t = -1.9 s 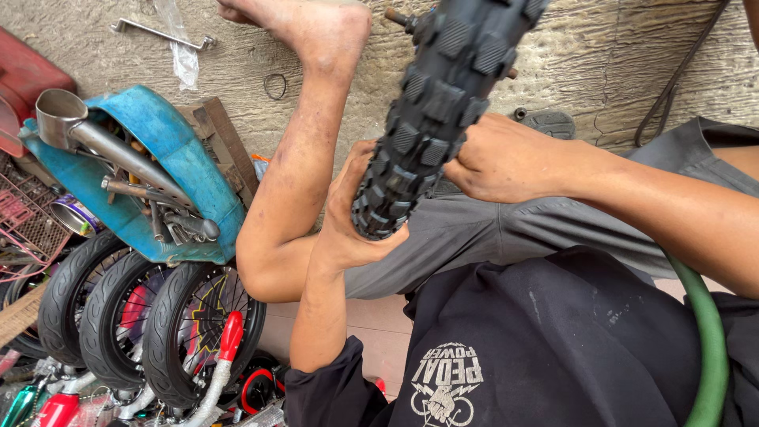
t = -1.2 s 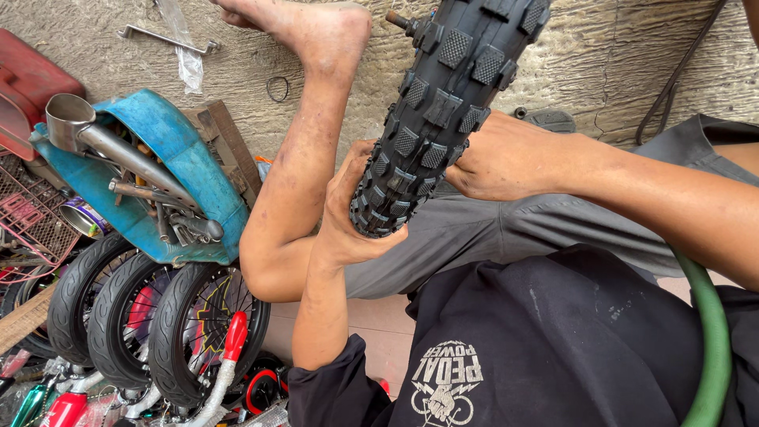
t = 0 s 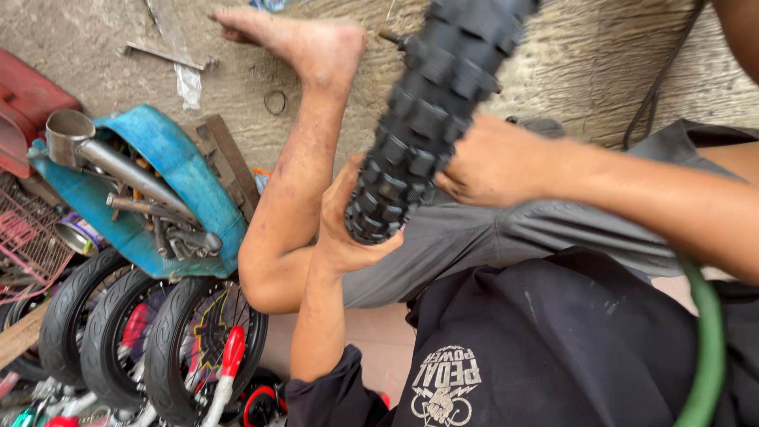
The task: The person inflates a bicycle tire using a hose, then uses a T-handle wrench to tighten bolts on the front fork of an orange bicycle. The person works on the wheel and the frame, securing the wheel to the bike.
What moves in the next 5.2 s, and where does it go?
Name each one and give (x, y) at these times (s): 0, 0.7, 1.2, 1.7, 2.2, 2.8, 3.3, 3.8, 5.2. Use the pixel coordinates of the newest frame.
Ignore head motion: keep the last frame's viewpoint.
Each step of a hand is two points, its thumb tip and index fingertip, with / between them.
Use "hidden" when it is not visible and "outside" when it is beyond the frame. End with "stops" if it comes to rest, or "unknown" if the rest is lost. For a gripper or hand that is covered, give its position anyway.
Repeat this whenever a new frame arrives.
knobby bicycle wheel with colored spokes: (436, 107) (463, 27) outside outside outside (435, 53) (398, 80) (400, 76) (429, 85)
green air hose: (709, 332) (659, 301) (621, 281) (621, 281) (621, 281) (659, 329) (679, 299) (675, 300) (725, 279)
left hand: (402, 227)/(367, 158) (469, 171)/(441, 101) (569, 160)/(523, 79) (654, 192)/(609, 44) (698, 165)/(633, 35) (462, 147)/(427, 85) (396, 163)/(370, 113) (400, 176)/(374, 132) (414, 213)/(394, 141)
right hand: (434, 179)/(415, 162) (508, 175)/(511, 104) (564, 181)/(566, 144) outside outside/(750, 86) (538, 213)/(541, 171) (547, 152)/(538, 96) (488, 158)/(481, 110) (448, 142)/(446, 146)

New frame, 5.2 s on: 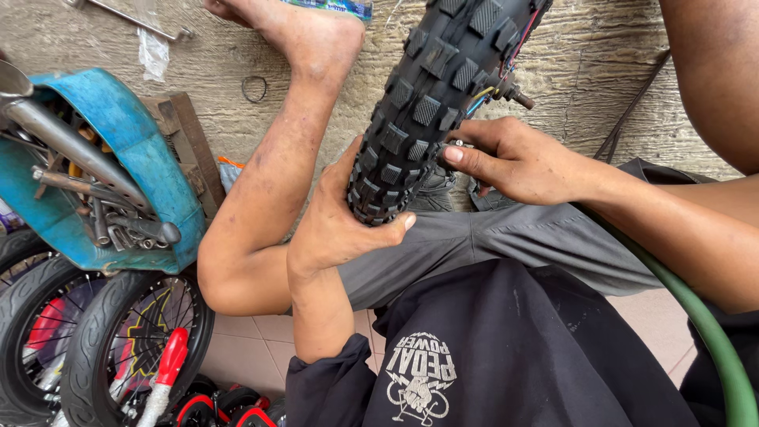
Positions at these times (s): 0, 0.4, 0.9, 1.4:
knobby bicycle wheel with colored spokes: (439, 95) (479, 103) (483, 102) (391, 51)
green air hose: (685, 302) (698, 311) (700, 312) (666, 322)
left hand: (409, 221)/(396, 145) (412, 227)/(384, 144) (417, 223)/(410, 166) (331, 120)/(290, 78)
right hand: (449, 153)/(441, 156) (463, 188)/(483, 191) (458, 186)/(479, 194) (523, 219)/(525, 170)

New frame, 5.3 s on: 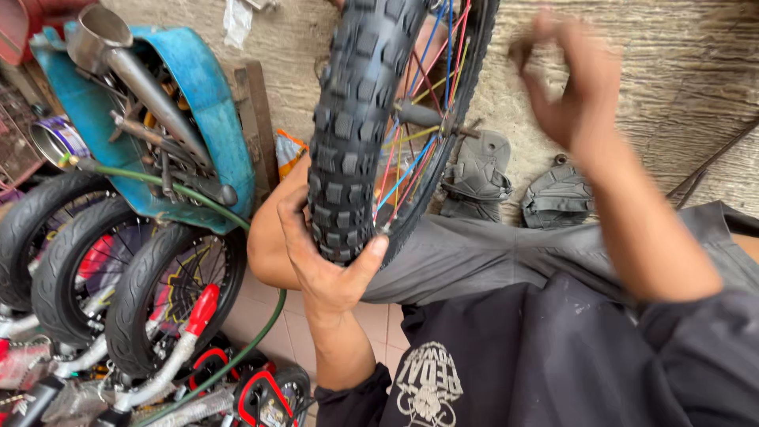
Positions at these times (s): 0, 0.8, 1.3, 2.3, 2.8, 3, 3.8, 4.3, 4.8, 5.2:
knobby bicycle wheel with colored spokes: (391, 119) (387, 121) (381, 119) (373, 119) (375, 119) (375, 121) (372, 117) (375, 121) stops
left hand: (380, 238)/(313, 183) (393, 217)/(324, 162) (381, 210)/(316, 162) (372, 202)/(310, 153) (374, 202)/(312, 153) (373, 202)/(311, 152) (371, 197)/(308, 148) (376, 201)/(311, 150) (383, 203)/(319, 154) (373, 198)/(308, 152)
right hand: (481, 91)/(491, 59) (402, 188)/(390, 170) (393, 187)/(376, 166) (385, 180)/(374, 160) (389, 181)/(380, 159) (387, 182)/(374, 156) (383, 174)/(377, 156) (386, 175)/(381, 163) (393, 173)/(382, 160) (448, 124)/(447, 111)

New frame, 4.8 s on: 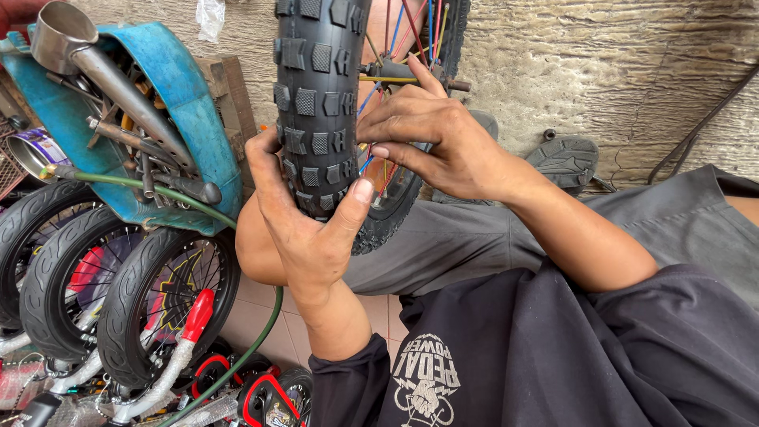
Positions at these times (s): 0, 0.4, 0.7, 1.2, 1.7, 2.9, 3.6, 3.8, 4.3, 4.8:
knobby bicycle wheel with colored spokes: (356, 101) (355, 103) (354, 102) (359, 64) (325, 17) (389, 37) (389, 9) (396, 9) (410, 94) (387, 125)
left hand: (368, 183)/(298, 137) (358, 180)/(287, 136) (352, 184)/(282, 137) (329, 131)/(266, 75) (273, 49)/(241, 23) (398, 174)/(338, 119) (413, 157)/(353, 101) (412, 158)/(359, 96) (434, 218)/(363, 179) (415, 234)/(374, 194)
right hand: (378, 154)/(365, 141) (430, 98)/(428, 84) (517, 79)/(528, 59) (444, 135)/(451, 95) (455, 120)/(448, 107) (426, 107)/(427, 89) outside outside outside outside

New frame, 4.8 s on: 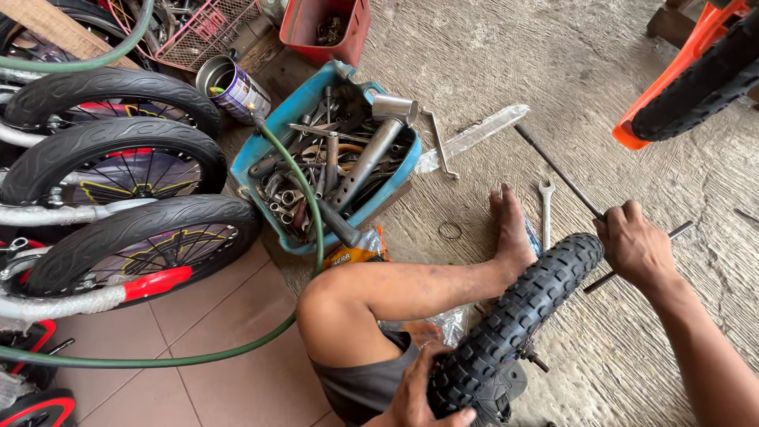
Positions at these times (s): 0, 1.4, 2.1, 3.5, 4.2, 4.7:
knobby bicycle wheel with colored spokes: (512, 326) (510, 324) (515, 297) (553, 314) (558, 311) (564, 313)
T-handle wrench: (593, 211) (575, 132) hidden hidden hidden hidden
left hand: (467, 412)/(451, 352) (449, 412)/(439, 355) (473, 349)/(464, 294) (527, 362)/(511, 309) (534, 357)/(517, 291) (540, 362)/(523, 298)
right hand: (595, 221)/(613, 224) (567, 130)/(585, 131) (542, 360)/(552, 348) (512, 346)/(518, 337) (523, 366)/(529, 327) (520, 376)/(529, 333)

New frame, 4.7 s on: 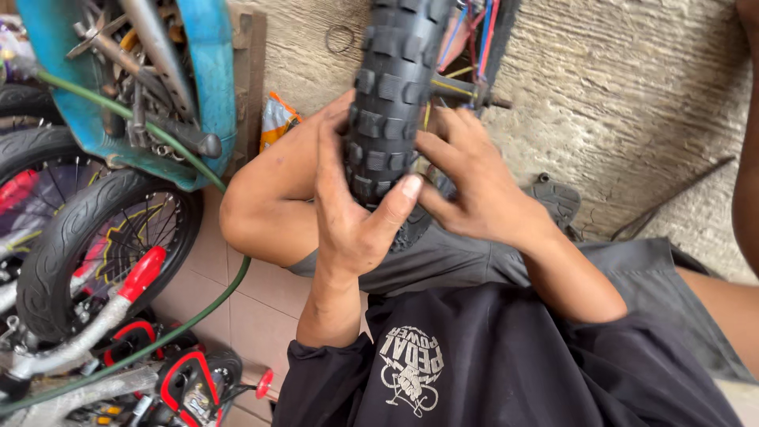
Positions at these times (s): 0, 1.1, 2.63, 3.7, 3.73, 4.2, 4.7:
knobby bicycle wheel with colored spokes: (421, 95) (402, 87) (455, 68) outside outside hidden hidden
left hand: (413, 178)/(367, 110) (355, 187)/(287, 126) (435, 177)/(396, 111) outside outside outside outside
right hand: (436, 184)/(417, 135) (425, 173)/(413, 132) (429, 151)/(416, 141) outside outside outside outside

